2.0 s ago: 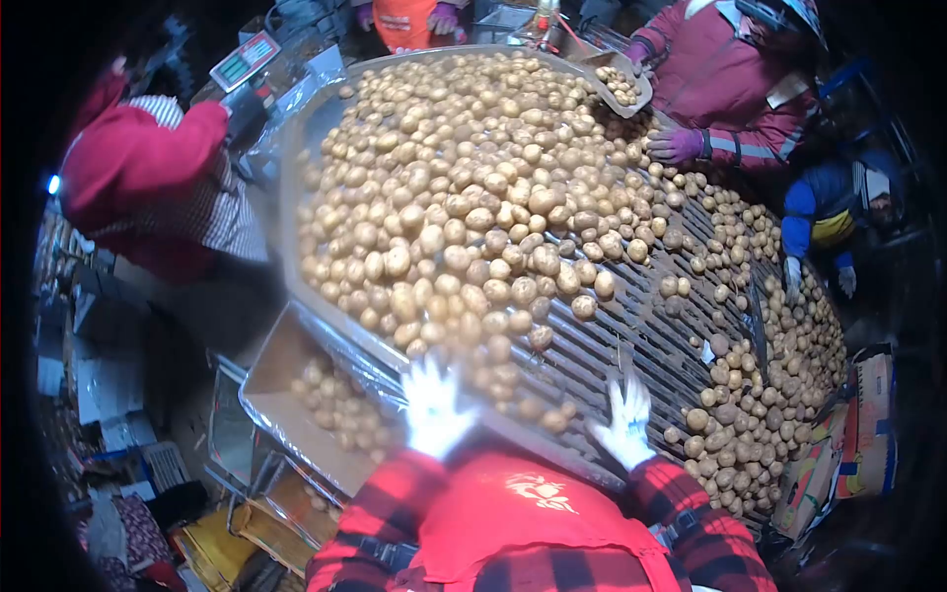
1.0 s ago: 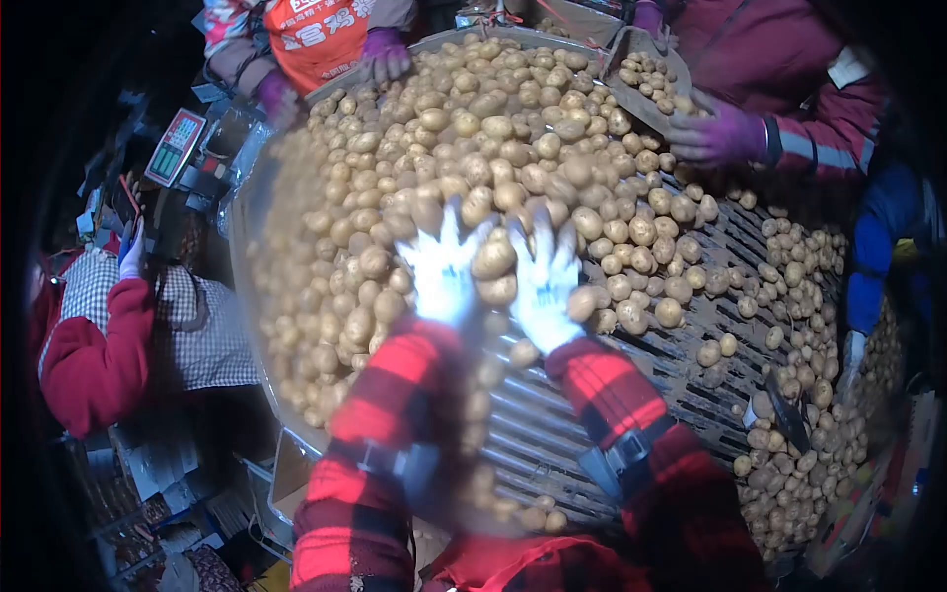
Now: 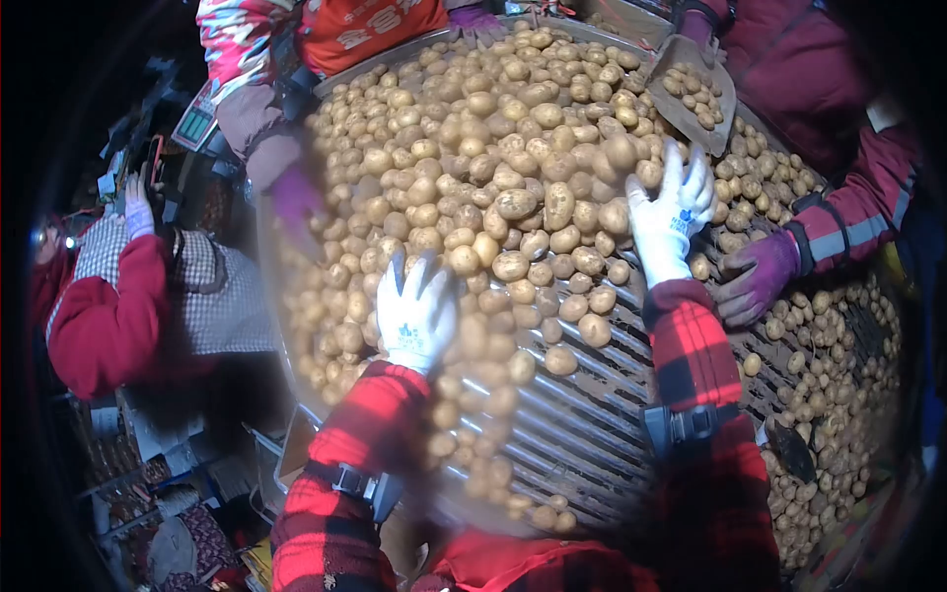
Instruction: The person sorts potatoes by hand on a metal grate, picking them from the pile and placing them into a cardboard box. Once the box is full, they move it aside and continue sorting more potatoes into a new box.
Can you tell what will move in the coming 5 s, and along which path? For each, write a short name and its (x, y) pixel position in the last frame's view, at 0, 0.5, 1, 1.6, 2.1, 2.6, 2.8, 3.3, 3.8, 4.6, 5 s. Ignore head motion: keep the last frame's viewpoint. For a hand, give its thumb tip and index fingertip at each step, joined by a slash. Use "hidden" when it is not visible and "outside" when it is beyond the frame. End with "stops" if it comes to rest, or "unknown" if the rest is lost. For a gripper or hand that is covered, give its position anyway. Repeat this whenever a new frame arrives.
left hand: (446, 293)/(448, 264) (444, 297)/(444, 267) (429, 505)/(409, 475) (530, 530)/(546, 520) (543, 507)/(558, 499) (546, 517)/(557, 491) (548, 519)/(560, 491) (562, 517)/(586, 500) (692, 573)/(723, 569) (628, 437)/(652, 408) (528, 498)/(531, 474)
right hand: (624, 183)/(660, 148) (594, 283)/(594, 239) (442, 530)/(421, 525) (602, 564)/(621, 538) (783, 543)/(804, 543) (838, 492)/(838, 486) (821, 471)/(830, 458) (777, 531)/(810, 524) (767, 555)/(780, 550) (748, 436)/(783, 402) (796, 393)/(820, 380)

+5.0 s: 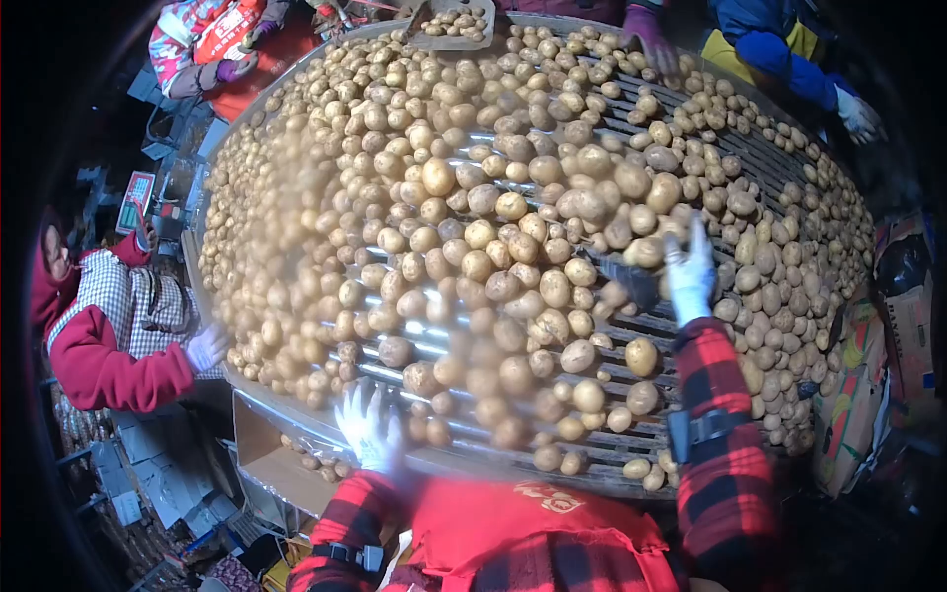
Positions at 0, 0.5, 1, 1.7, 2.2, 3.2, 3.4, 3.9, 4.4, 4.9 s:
large tan potato: hidden hidden hidden (457, 375) (445, 381) (438, 426) (434, 440) (375, 492) (305, 568) (315, 591)
large yellow potato: (438, 176) (438, 176) (438, 176) (417, 177) (482, 330) (473, 380) (459, 386) (376, 439) (297, 533) (302, 574)
oval brown potato: hidden hidden hidden hidden hidden (609, 174) (599, 238) (410, 415) (300, 548) (305, 567)
scuffed tan potato: hidden hidden hidden hidden hidden (634, 195) (631, 274) (448, 438) (324, 541) hidden
left hand: (392, 412)/(380, 384) (389, 412)/(382, 387) (426, 398)/(427, 367) (429, 339)/(458, 333) (445, 326)/(492, 326) (458, 371)/(499, 361) (407, 381)/(475, 360) (341, 445)/(381, 414) (292, 548)/(287, 535) (301, 581)/(297, 569)
right hand: (666, 232)/(697, 210) (482, 338)/(490, 283) (647, 189)/(629, 165) (415, 193)/(418, 150) (477, 311)/(458, 254) (605, 172)/(597, 159) (618, 240)/(589, 218) (424, 414)/(401, 383) (302, 540)/(299, 510) (331, 524)/(326, 499)

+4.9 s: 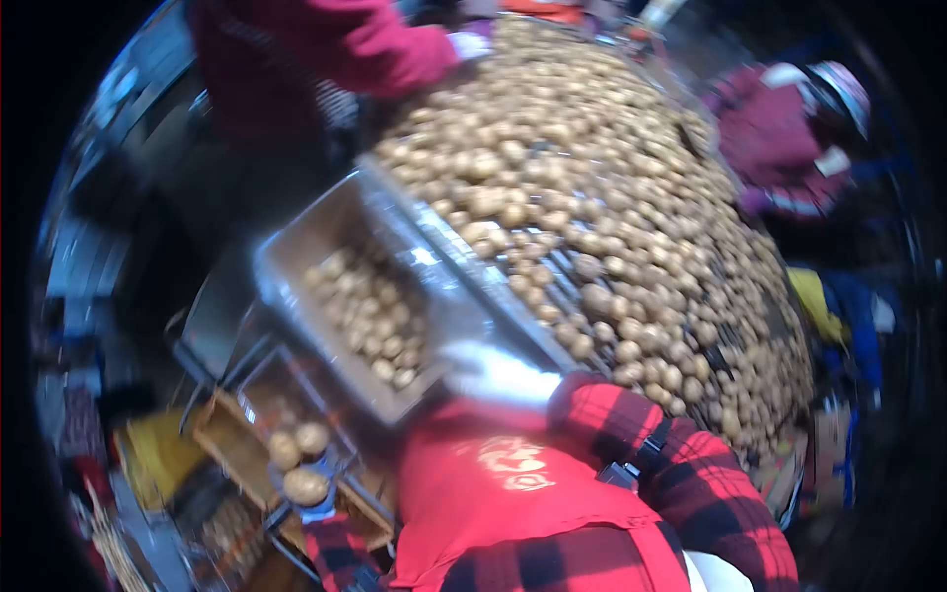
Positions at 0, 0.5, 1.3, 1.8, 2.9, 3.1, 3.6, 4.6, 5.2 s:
dark brown potato: (596, 300) (596, 300) (533, 372) (439, 415) hidden hidden hidden hidden hidden
round dark potato: (587, 266) (587, 266) (568, 262) (449, 387) hidden hidden hidden hidden hidden
oval yellow potato: hidden hidden hidden (590, 295) (590, 295) (590, 295) (590, 295) (557, 325) (584, 329)
tan potato: hidden hidden hidden hidden hidden hidden hidden (593, 336) (614, 311)
left hand: (287, 459)/(289, 437) (410, 312)/(408, 293) (546, 331)/(567, 323) (457, 416)/(456, 381) (551, 297)/(557, 283) (544, 294)/(550, 277) (542, 293)/(549, 275) (566, 294)/(577, 299) (614, 307)/(614, 295)
right hand: (451, 382)/(439, 353) (614, 353)/(621, 325) (577, 274)/(566, 255) (507, 355)/(490, 332) (651, 367)/(678, 346) (647, 295)/(674, 276) (638, 280)/(652, 256) (602, 331)/(607, 307) (656, 223)/(660, 200)

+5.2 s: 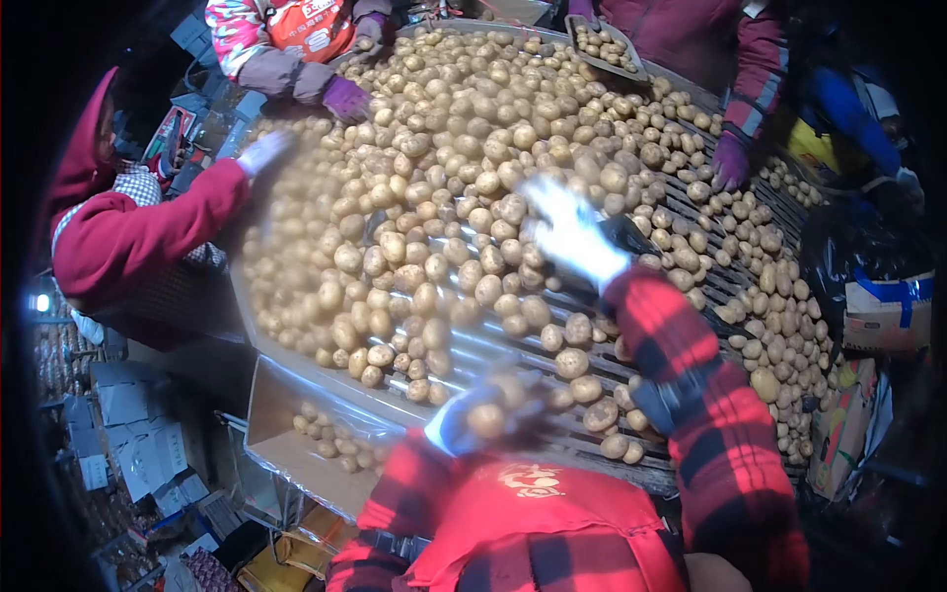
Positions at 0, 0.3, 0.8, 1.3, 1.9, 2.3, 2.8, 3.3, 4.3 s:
oval yellow potato: (484, 420) (473, 419) (481, 423) (457, 444) (359, 473) hidden hidden hidden hidden
tan potato: (507, 389) (488, 389) (492, 391) (461, 412) (355, 442) hidden hidden hidden hidden
left hand: (496, 395)/(512, 358) (464, 381)/(504, 366) (466, 370)/(513, 371) (458, 410)/(488, 391) (327, 444)/(355, 417) (376, 433)/(369, 413) (432, 307)/(416, 274) (454, 305)/(436, 280) (464, 430)/(479, 442)
right hand: (529, 233)/(522, 196) (542, 236)/(538, 211) (594, 226)/(619, 190) (507, 273)/(498, 234) (524, 413)/(512, 383) (639, 402)/(665, 371) (518, 420)/(511, 385) (603, 440)/(606, 412) (700, 369)/(713, 341)

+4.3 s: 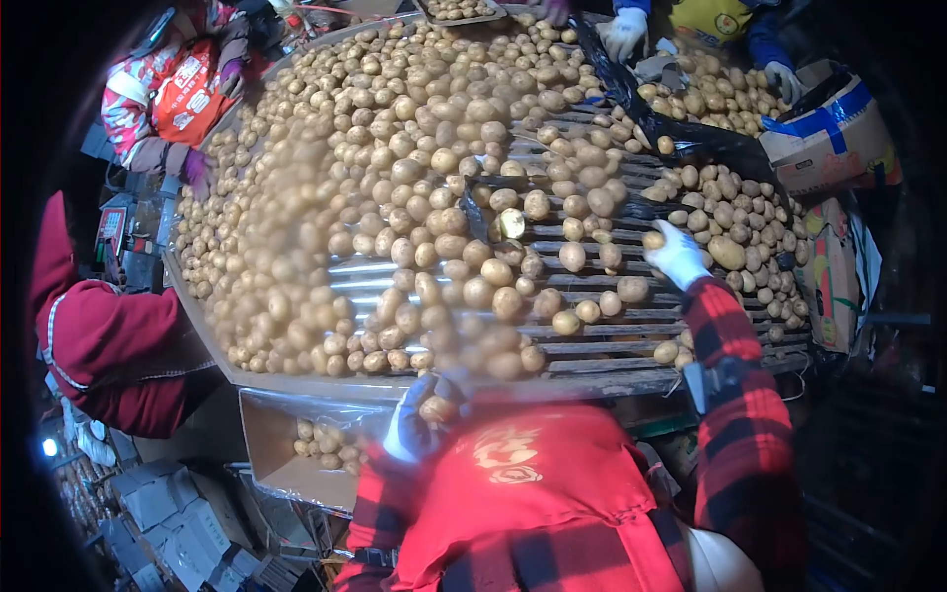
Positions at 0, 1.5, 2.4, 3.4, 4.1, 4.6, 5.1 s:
small brown potato: (436, 410) (395, 476) hidden hidden hidden hidden hidden
tan potato: (654, 241) (401, 418) (338, 531) hidden hidden hidden hidden
cut potato: (511, 223) (511, 223) (511, 223) (511, 223) (511, 223) (503, 197) (469, 347)
left hand: (418, 378)/(434, 385) (374, 455)/(384, 414) (332, 549)/(325, 539) (328, 511)/(315, 503) (393, 351)/(385, 335) (387, 352)/(383, 337) (461, 331)/(476, 313)
right hand: (648, 254)/(651, 224) (398, 409)/(380, 414) (383, 449)/(386, 429) (442, 432)/(424, 412) (728, 162)/(733, 149) (511, 212)/(504, 207) (489, 238)/(500, 222)

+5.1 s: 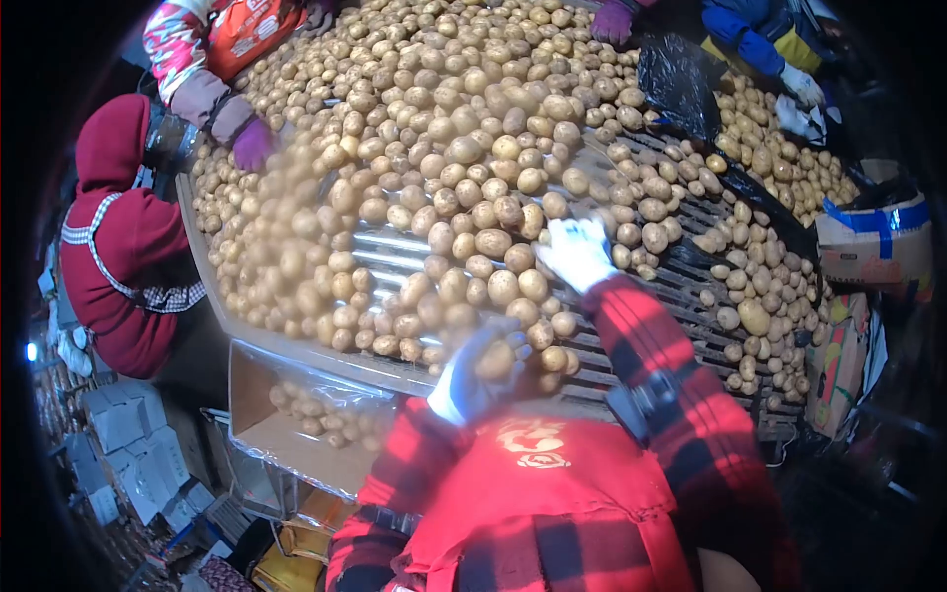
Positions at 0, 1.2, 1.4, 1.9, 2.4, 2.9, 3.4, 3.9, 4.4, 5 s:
cut potato: (496, 360) (473, 384) (462, 384) (447, 393) (452, 394) (430, 430) (395, 513) hidden hidden hidden
small tan potato: hidden (638, 285) (657, 276) (652, 271) (671, 309) (638, 308) (268, 469) hidden hidden hidden
left hand: (490, 341)/(508, 323) (472, 344)/(500, 332) (461, 345)/(489, 333) (444, 351)/(465, 335) (453, 349)/(476, 336) (423, 397)/(447, 377) (388, 500)/(386, 475) (382, 543)/(379, 539) (518, 413)/(524, 386) (432, 329)/(417, 304)
right hand: (537, 246)/(551, 231) (630, 283)/(640, 273) (645, 273)/(651, 264) (660, 264)/(652, 235) (659, 313)/(662, 274) (594, 288)/(582, 263) (309, 471)/(274, 467) (425, 482)/(401, 467) (588, 388)/(603, 336) (491, 327)/(488, 279)

